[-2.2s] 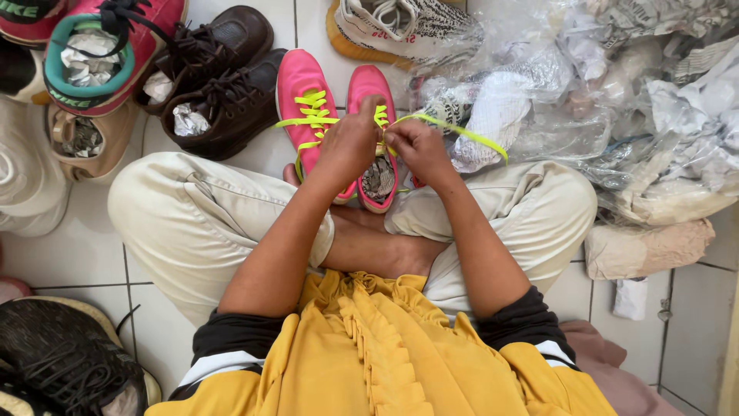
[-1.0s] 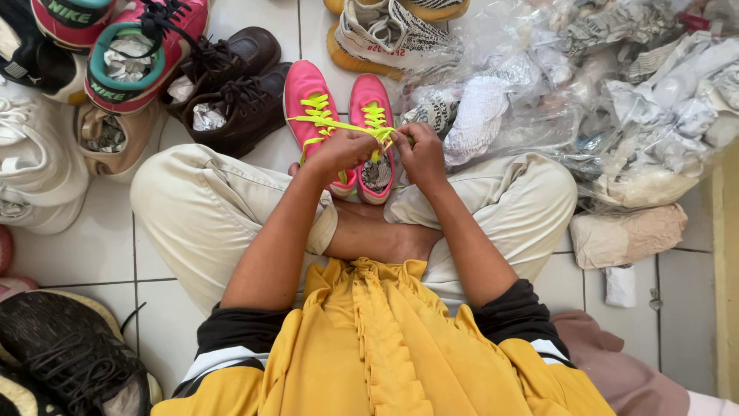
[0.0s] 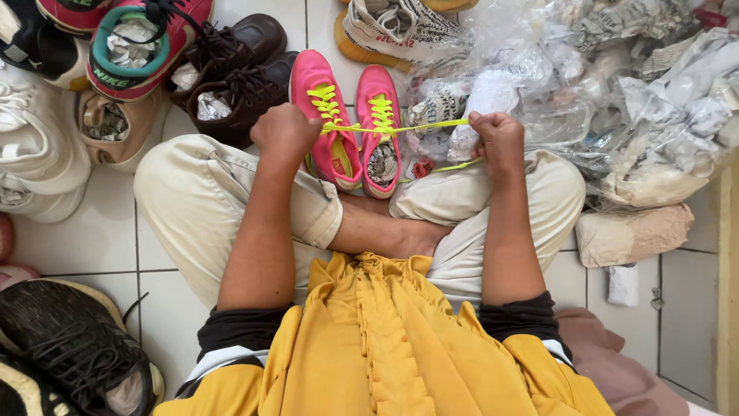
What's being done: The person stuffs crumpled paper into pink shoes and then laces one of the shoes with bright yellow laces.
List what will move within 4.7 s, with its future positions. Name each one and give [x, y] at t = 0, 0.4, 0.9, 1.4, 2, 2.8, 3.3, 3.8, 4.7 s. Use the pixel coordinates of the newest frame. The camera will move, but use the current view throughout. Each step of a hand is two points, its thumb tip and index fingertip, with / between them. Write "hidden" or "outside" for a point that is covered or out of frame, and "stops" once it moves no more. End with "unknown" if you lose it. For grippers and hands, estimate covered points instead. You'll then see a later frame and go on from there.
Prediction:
bright yellow shoelace: [382, 125] [384, 125] [384, 125] [385, 125] [384, 127] [390, 118] [389, 118] [388, 111] [390, 123]
left hand: [313, 122]/[301, 130] [306, 112]/[305, 107] [367, 130]/[364, 133] [367, 137]/[358, 135] [368, 141]/[356, 144] [383, 120]/[386, 107] [385, 112]/[375, 103] [388, 117]/[388, 99] [394, 134]/[383, 128]
right hand: [469, 112]/[476, 125] [457, 128]/[466, 115] [397, 136]/[402, 133] [400, 134]/[406, 135] [400, 138]/[403, 140] [402, 121]/[401, 108] [395, 121]/[398, 112] [386, 113]/[394, 105] [392, 125]/[393, 131]

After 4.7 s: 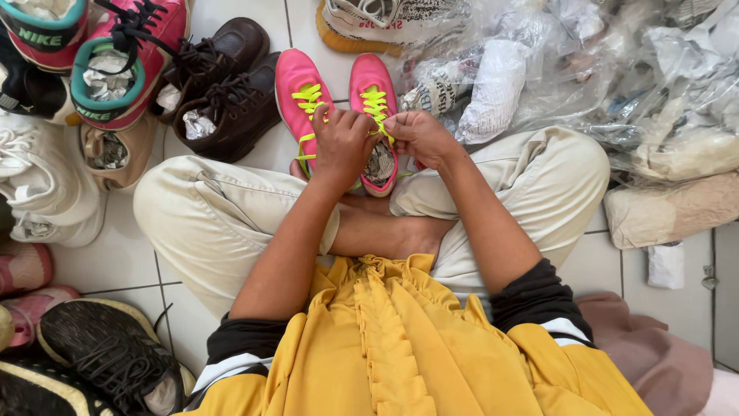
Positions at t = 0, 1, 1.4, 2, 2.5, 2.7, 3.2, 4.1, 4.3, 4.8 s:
left hand: [384, 134]/[371, 129] [357, 121]/[358, 116] [356, 129]/[351, 128] [345, 144]/[339, 139] [349, 131]/[343, 136] [353, 135]/[344, 139] [348, 140]/[341, 143] [352, 138]/[344, 143] [349, 139]/[343, 142] [359, 143]/[358, 143]
right hand: [382, 123]/[385, 129] [394, 115]/[395, 120] [398, 108]/[399, 116] [405, 105]/[404, 114] [393, 125]/[396, 116] [401, 126]/[400, 122] [404, 126]/[406, 127] [417, 118]/[420, 122] [440, 111]/[448, 114] [429, 134]/[417, 124]

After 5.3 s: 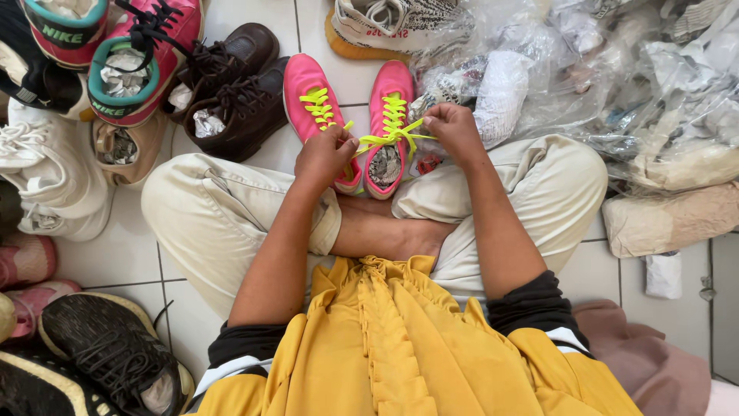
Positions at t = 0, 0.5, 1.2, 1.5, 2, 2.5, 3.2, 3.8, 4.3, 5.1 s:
bright yellow shoelace: [393, 132] [390, 130] [391, 130] [388, 131] [386, 130] [387, 131] [391, 129] [388, 125] [383, 113] [389, 113]
left hand: [354, 142]/[351, 144] [348, 146]/[344, 149] [349, 139]/[350, 134] [343, 143]/[338, 139] [323, 137]/[313, 133] [320, 132]/[310, 131] [360, 136]/[356, 157] [376, 136]/[372, 141] [387, 116]/[391, 123] [382, 124]/[378, 91]
right hand: [425, 119]/[423, 117] [456, 101]/[456, 104] [438, 116]/[431, 110] [444, 117]/[439, 115] [445, 114]/[440, 111] [447, 110]/[442, 109] [405, 116]/[409, 126] [394, 122]/[398, 116] [386, 122]/[389, 122] [393, 121]/[386, 120]

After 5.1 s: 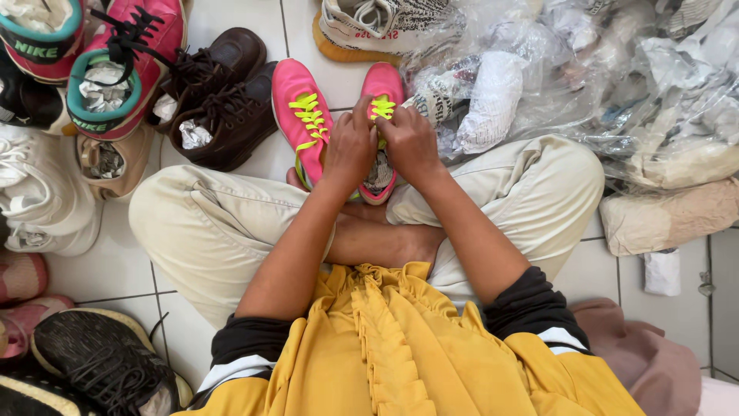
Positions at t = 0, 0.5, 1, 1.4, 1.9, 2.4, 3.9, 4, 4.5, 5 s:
bright yellow shoelace: [381, 116] [383, 128] [382, 130] [382, 133] [385, 131] [381, 125] [383, 135] [382, 134] [388, 134] [391, 132]
left hand: [374, 127]/[369, 94] [378, 135]/[379, 127] [368, 141]/[362, 152] [364, 149]/[360, 159] [374, 147]/[372, 133] [373, 131]/[378, 125] [378, 120]/[372, 118] [378, 121]/[371, 119] [380, 121]/[373, 117] [385, 123]/[377, 123]
right hand: [385, 124]/[378, 122] [384, 129]/[378, 128] [389, 129]/[388, 126] [396, 129]/[398, 129] [400, 125]/[408, 128] [382, 145]/[374, 138] [385, 117]/[381, 114] [382, 119]/[378, 116] [388, 117]/[385, 118] [391, 115]/[392, 119]

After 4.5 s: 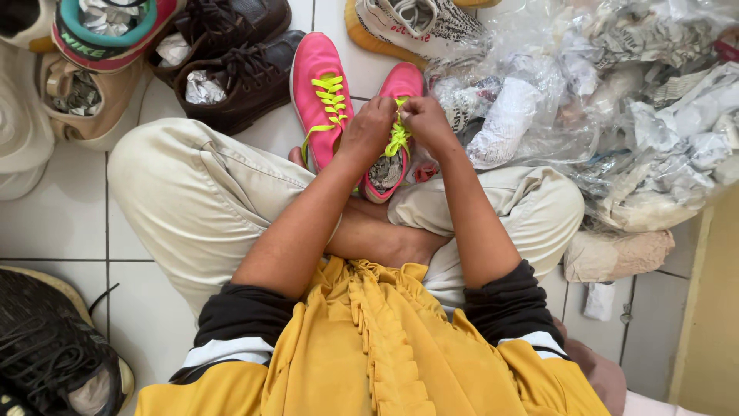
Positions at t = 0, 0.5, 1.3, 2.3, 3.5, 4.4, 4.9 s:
pink sneaker with yellow laces: [394, 132] [394, 130] [392, 126] [390, 123] outside outside outside
pink sneaker with yellow laces: [326, 104] [326, 104] [326, 104] [326, 104] [321, 104] [323, 94] [347, 103]
bright yellow shoelace: [398, 132] [400, 130] [397, 123] [393, 118] outside hidden hidden
left hand: [395, 117]/[389, 111] [400, 120]/[391, 119] [381, 121]/[378, 117] [370, 130]/[373, 107] [338, 126]/[320, 106] [337, 118]/[306, 85] [338, 117]/[330, 116]
right hand: [400, 115]/[396, 115] [401, 114]/[400, 118] [420, 109]/[411, 103] [424, 131]/[421, 123] [390, 66]/[392, 21] [343, 45]/[337, 37] [382, 150]/[390, 112]

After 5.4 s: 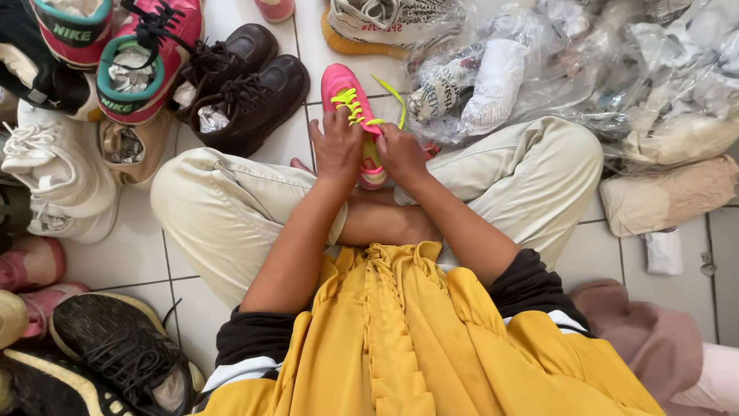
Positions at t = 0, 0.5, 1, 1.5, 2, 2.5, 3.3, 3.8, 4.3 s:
crumpled white paper wad: [494, 87] [494, 87] [494, 87] [494, 87] [498, 73] [508, 85] [375, 174] [388, 160] [375, 153]
left hand: [352, 130]/[354, 134] [348, 128]/[351, 130] [360, 125]/[359, 133] [353, 123]/[347, 131] [352, 126]/[347, 134] [356, 124]/[349, 126] [364, 129]/[359, 128] stops
right hand: [379, 135]/[379, 132] [375, 139]/[375, 131] [386, 134]/[384, 129] [387, 130]/[385, 125] [455, 93]/[502, 71] [524, 93]/[531, 73] [392, 171]/[385, 174] [371, 155]/[371, 154] [377, 161]/[380, 141]

